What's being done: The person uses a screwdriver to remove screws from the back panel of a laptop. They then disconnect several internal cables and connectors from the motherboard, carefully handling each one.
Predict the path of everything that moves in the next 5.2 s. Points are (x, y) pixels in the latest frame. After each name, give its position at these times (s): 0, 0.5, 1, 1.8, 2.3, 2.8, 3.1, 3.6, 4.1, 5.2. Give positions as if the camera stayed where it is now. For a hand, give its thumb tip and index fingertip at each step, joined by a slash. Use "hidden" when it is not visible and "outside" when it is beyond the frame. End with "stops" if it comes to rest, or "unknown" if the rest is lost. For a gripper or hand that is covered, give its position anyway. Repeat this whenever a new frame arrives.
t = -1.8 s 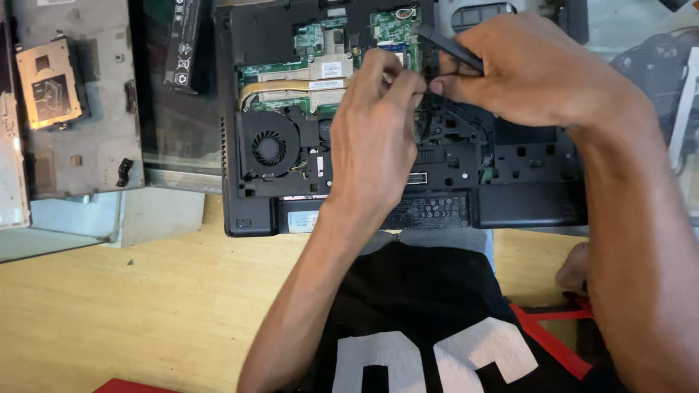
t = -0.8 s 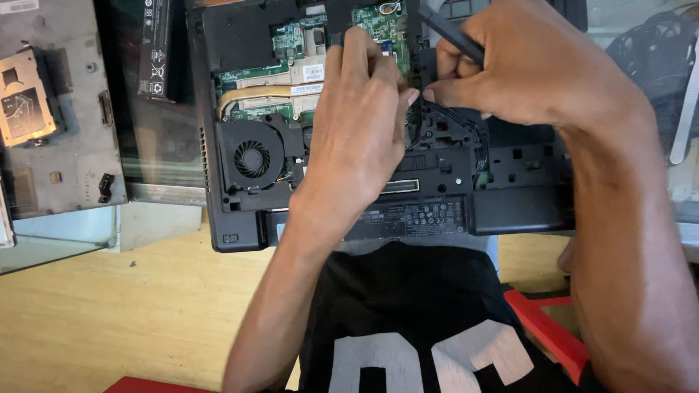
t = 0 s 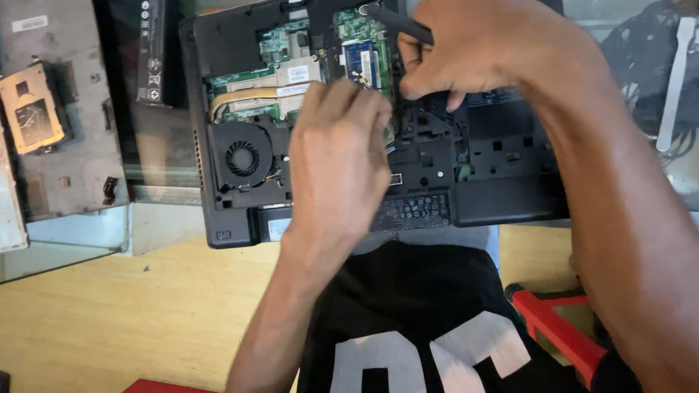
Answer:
black screwdriver: (413, 28) (429, 29) (433, 27) (434, 32) (442, 43) (472, 59) (487, 78) (466, 87) (444, 54) (424, 30)
black cable bundle with small connectors: (393, 133) (393, 136) (393, 136) (399, 125) (391, 137) (391, 137) (391, 137) (394, 135) (385, 114) hidden
left hand: (366, 119)/(381, 118) (359, 86)/(367, 76) (358, 97)/(366, 99) (384, 100)/(383, 103) (363, 105)/(378, 120) (349, 91)/(356, 90) (342, 81)/(364, 65) (377, 81)/(376, 68) (376, 93)/(370, 101) (384, 139)/(386, 107)
right hand: (406, 87)/(417, 71) (406, 77)/(439, 83) (411, 79)/(438, 80) (415, 89)/(392, 24) (419, 92)/(437, 91) (450, 113)/(457, 105) (459, 126)/(455, 114) (432, 127)/(447, 126) (420, 100)/(440, 93) (397, 82)/(420, 80)

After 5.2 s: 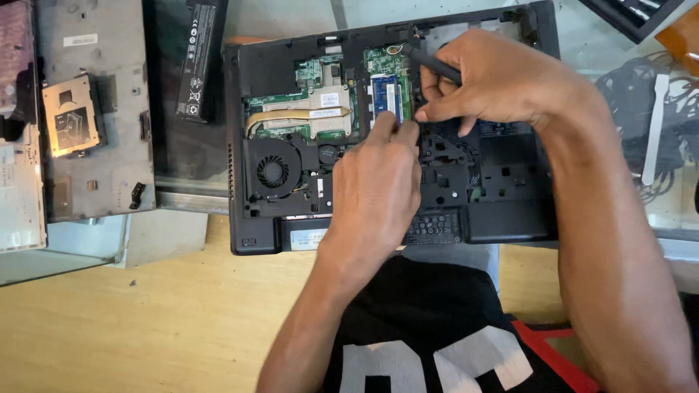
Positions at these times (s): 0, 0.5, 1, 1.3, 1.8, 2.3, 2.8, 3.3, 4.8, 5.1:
black screwdriver: (446, 70) (457, 71) (441, 70) (438, 76) (442, 88) (445, 91) (452, 100) (459, 104) (442, 109) (443, 108)
black cable bundle with small connectors: hidden (417, 143) (423, 146) (418, 154) (417, 163) (418, 153) stops
left hand: (408, 160)/(410, 132) (407, 130)/(411, 128) (410, 147)/(417, 148) (390, 171)/(416, 136) (380, 149)/(397, 117) (405, 156)/(407, 149) (408, 157)/(415, 148) (385, 162)/(406, 148) (411, 175)/(404, 134) (404, 183)/(405, 147)
right hand: (419, 111)/(440, 111) (433, 112)/(453, 110) (433, 119)/(445, 114) (434, 114)/(448, 116) (429, 118)/(449, 123) (429, 129)/(454, 127) (436, 139)/(409, 122) (436, 144)/(419, 142) (426, 145)/(423, 143) (423, 144)/(424, 143)

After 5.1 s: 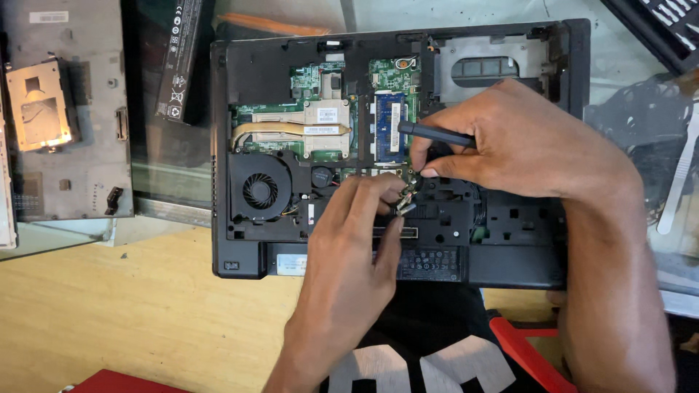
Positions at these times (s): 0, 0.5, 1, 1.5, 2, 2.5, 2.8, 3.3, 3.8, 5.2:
black screwdriver: (449, 136) (447, 154) (446, 153) (446, 160) (453, 153) (450, 146) (448, 144) (456, 138) (647, 130) (606, 157)
left hand: (399, 226)/(402, 189) (401, 212)/(406, 188) (391, 205)/(393, 190) (390, 204)/(393, 184) (393, 209)/(393, 192) (392, 201)/(395, 188) (399, 204)/(390, 178) (399, 205)/(393, 176) (397, 201)/(400, 178) (382, 193)/(385, 172)
right hand: (424, 174)/(425, 172) (428, 189)/(403, 175) (422, 191)/(413, 182) (428, 194)/(413, 191) (430, 188)/(426, 191) (426, 181)/(413, 172) (426, 179)/(413, 161) (424, 176)/(434, 171) (607, 128)/(638, 145) (452, 207)/(427, 189)

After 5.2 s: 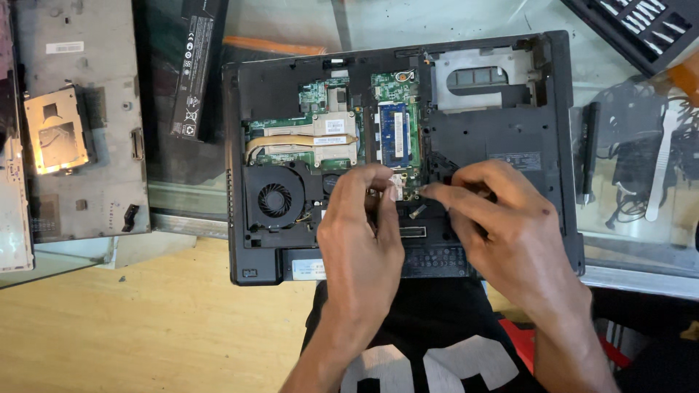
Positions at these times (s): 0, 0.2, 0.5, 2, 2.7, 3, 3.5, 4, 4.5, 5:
left hand: (389, 194)/(391, 174) (383, 185)/(390, 171) (397, 189)/(413, 177) (397, 190)/(397, 184) (402, 207)/(406, 190) (395, 202)/(401, 189) (390, 198)/(394, 187) (390, 195)/(393, 187) (392, 200)/(394, 188) (386, 196)/(388, 182)
right hand: (453, 205)/(430, 189) (457, 206)/(429, 193) (456, 209)/(432, 193) (428, 175)/(417, 159) (430, 191)/(418, 176) (435, 196)/(419, 182) (435, 193)/(415, 182) (453, 186)/(432, 194) (418, 196)/(408, 182) (417, 195)/(417, 193)

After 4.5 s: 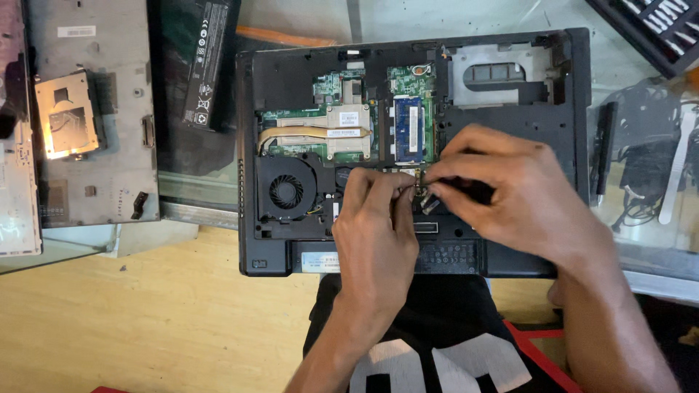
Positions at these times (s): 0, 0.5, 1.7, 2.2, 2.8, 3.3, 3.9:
left hand: (407, 194)/(410, 182) (400, 189)/(403, 176) (412, 173)/(401, 172) (415, 173)/(395, 178) (412, 175)/(400, 178) stops
right hand: (433, 190)/(424, 176) (431, 190)/(431, 188) (442, 185)/(440, 176) (442, 190)/(439, 180) (440, 191)/(436, 178) stops

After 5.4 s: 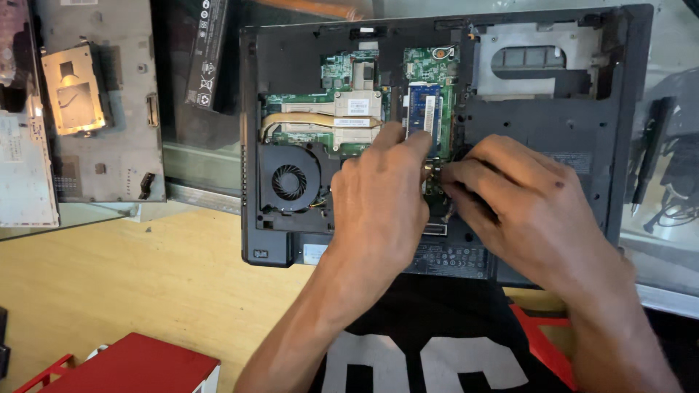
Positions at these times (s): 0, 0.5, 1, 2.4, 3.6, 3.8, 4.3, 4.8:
black cable bundle with small connectors: (449, 203) (450, 199) (447, 203) (440, 200) (469, 201) stops
left hand: (389, 188)/(414, 170) (416, 174)/(405, 178) (432, 204)/(431, 191) (429, 183)/(431, 175) (421, 186)/(421, 193) (424, 187)/(421, 189) (437, 183)/(429, 169) (426, 189)/(426, 186)
right hand: (452, 187)/(448, 172) (481, 162)/(482, 147) (481, 202)/(463, 190) (459, 165)/(453, 153) (479, 195)/(461, 181) (480, 194)/(462, 184) (475, 197)/(460, 182) (474, 198)/(458, 183)

